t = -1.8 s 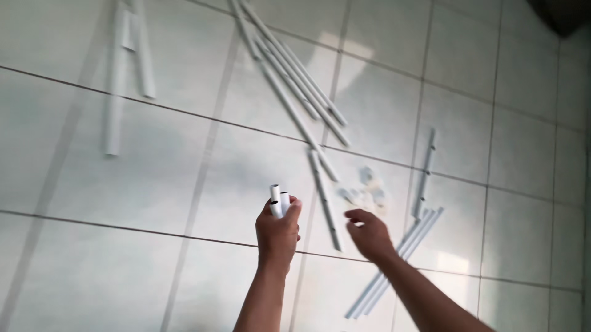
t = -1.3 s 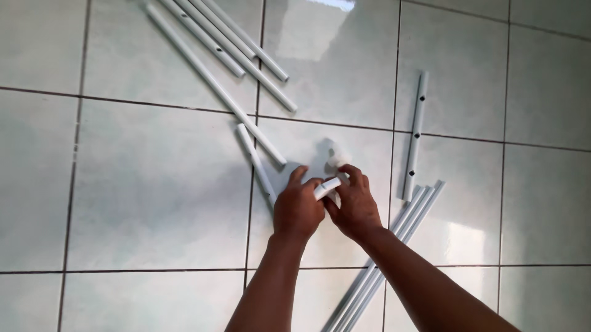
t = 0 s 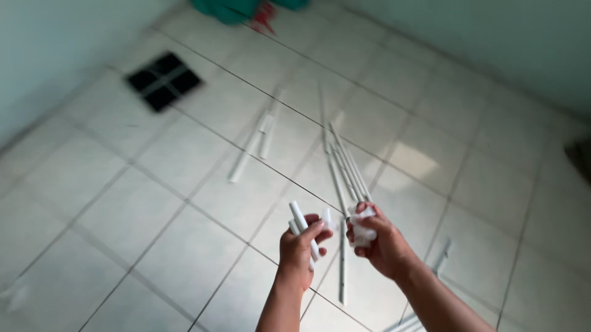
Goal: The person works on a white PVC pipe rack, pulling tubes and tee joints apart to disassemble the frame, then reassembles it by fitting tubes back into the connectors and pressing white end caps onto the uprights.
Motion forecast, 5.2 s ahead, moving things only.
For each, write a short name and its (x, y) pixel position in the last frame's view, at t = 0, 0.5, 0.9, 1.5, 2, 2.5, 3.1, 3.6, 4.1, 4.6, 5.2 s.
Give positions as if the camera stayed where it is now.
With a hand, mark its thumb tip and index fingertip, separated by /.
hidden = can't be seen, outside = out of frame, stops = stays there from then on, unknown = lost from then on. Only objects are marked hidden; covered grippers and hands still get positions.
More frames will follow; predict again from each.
bunch of short white tubes: (302, 231) outside hidden hidden hidden hidden hidden outside (153, 174) (245, 190) (267, 131)
handful of white tee connectors: (362, 227) (93, 323) hidden hidden hidden hidden hidden (53, 269) (187, 173) (272, 195) (312, 175)
left hand: (320, 224)/(316, 218) outside/(60, 326) unknown
right hand: (359, 222)/(359, 211) (73, 304)/(67, 293) unknown

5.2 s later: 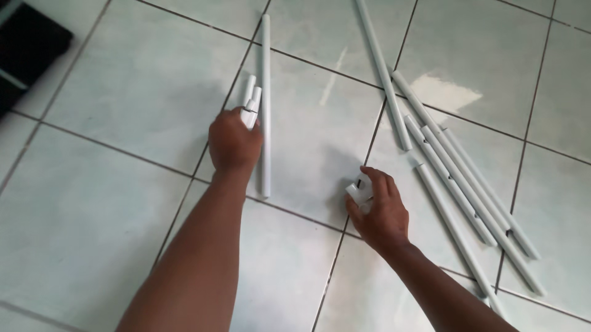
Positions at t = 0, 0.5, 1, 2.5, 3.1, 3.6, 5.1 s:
short white tube: (255, 100) (271, 132) (284, 30) hidden hidden hidden hidden
bunch of short white tubes: (248, 117) (263, 143) (228, 101) hidden hidden hidden hidden
handful of white tee connectors: (361, 191) (367, 180) (409, 217) hidden hidden hidden hidden
left hand: (254, 118)/(247, 111) (276, 152)/(267, 155) (257, 111)/(242, 125) unknown
right hand: (349, 200)/(363, 169) (354, 198)/(379, 163) (376, 137)/(384, 61) unknown

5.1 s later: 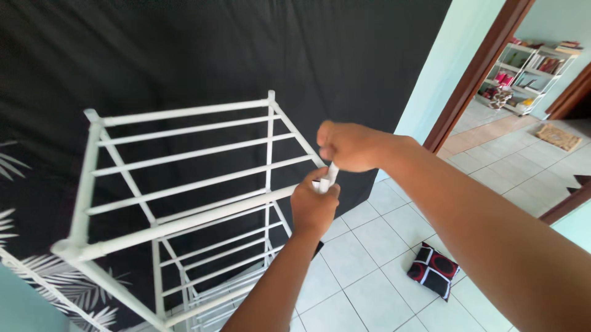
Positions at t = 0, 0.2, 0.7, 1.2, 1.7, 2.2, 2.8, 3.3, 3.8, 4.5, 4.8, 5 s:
short white tube: (332, 172) (341, 156) stops
short white tube: hidden hidden (242, 181) (150, 156) (62, 213) (61, 216) (67, 219) (71, 214) (71, 214) hidden hidden hidden
short white tube: hidden hidden hidden hidden hidden hidden hidden hidden (115, 86) (113, 96) (115, 97) (120, 99)
short white tube: hidden hidden hidden hidden hidden hidden hidden hidden (124, 95) (144, 127) stops
bunch of short white tubes: (320, 185) (308, 184) (256, 167) (106, 128) (120, 197) (128, 208) (113, 214) (124, 154) hidden hidden hidden hidden
left hand: (336, 184)/(328, 170) (328, 186)/(314, 166) (279, 172)/(283, 146) (134, 127)/(133, 131) (147, 194)/(143, 210) (152, 199)/(143, 214) (130, 187)/(134, 202) (125, 122)/(138, 121) (137, 91)/(146, 83) (160, 129)/(166, 123) stops
right hand: (328, 149)/(325, 141) (353, 106)/(344, 108) (266, 151)/(265, 152) (184, 155)/(187, 137) (117, 204)/(119, 185) (121, 217)/(115, 207) (118, 217)/(112, 198) (124, 131)/(142, 139) (132, 94)/(145, 88) (138, 104)/(140, 92) (139, 106)/(141, 94) (141, 110)/(143, 98)

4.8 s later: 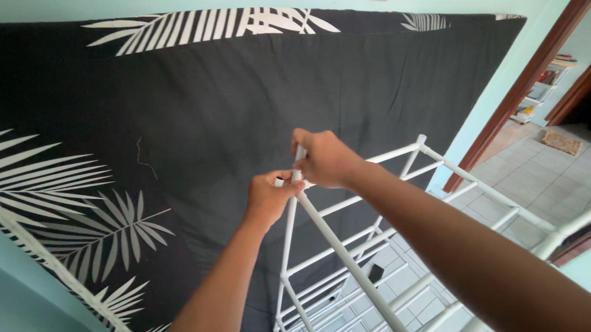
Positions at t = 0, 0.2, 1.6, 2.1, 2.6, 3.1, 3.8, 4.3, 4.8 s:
short white tube: (279, 183) (279, 182) (445, 113) (417, 125) (406, 129) (404, 129) (405, 130) (423, 127) (423, 127)
left hand: (302, 184)/(299, 176) (302, 183)/(298, 176) (408, 128)/(393, 113) (347, 166)/(335, 175) (340, 167)/(333, 177) (341, 164)/(331, 175) (346, 161)/(334, 168) (321, 139)/(319, 152) (352, 226)/(357, 217)
right hand: (298, 165)/(299, 152) (297, 168)/(297, 155) (434, 128)/(438, 119) (409, 134)/(411, 129) (399, 138)/(402, 137) (410, 113)/(383, 144) (407, 111)/(390, 137) (453, 80)/(417, 109) (413, 217)/(398, 209)

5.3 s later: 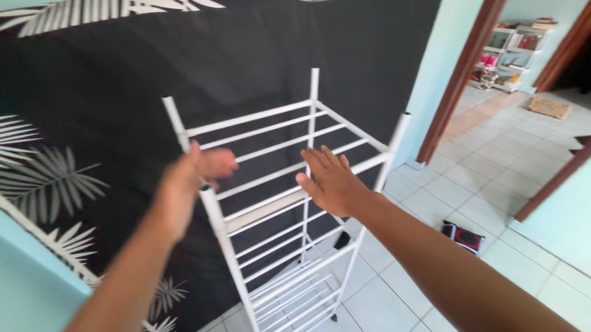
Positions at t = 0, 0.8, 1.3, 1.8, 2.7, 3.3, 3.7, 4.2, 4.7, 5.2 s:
white plastic corner connector: hidden hidden hidden hidden (556, 309) (543, 327) outside (530, 313) (527, 231) (476, 179)
white plastic corner connector: hidden hidden hidden hidden (566, 306) (553, 326) outside (545, 313) (546, 231) (476, 180)
left hand: (197, 149)/(230, 160) outside outside outside (540, 321)/(539, 321) outside/(538, 317) outside/(534, 331) (544, 320)/(536, 311) (549, 234)/(535, 227) (499, 177)/(481, 174)
right hand: (301, 177)/(307, 153) outside outside outside outside outside/(540, 322) outside/(541, 331) (547, 307)/(540, 310) (556, 217)/(543, 225) (493, 166)/(488, 168)

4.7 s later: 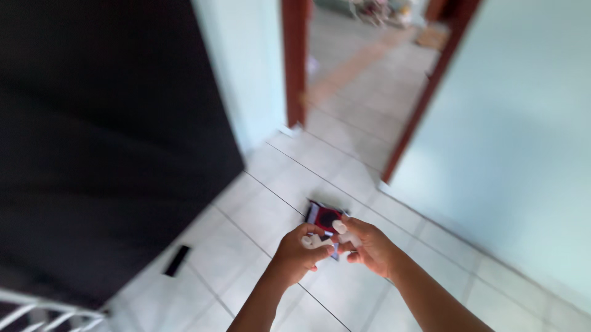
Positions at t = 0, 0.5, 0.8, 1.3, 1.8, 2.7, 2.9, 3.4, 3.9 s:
white plastic corner connector: (315, 243) (44, 247) outside hidden hidden hidden hidden hidden hidden
white plastic corner connector: (345, 232) (143, 213) outside outside outside outside outside outside outside
left hand: (330, 250)/(323, 237) (45, 248)/(45, 235) outside unknown
right hand: (345, 217)/(336, 228) (78, 208)/(96, 206) outside unknown

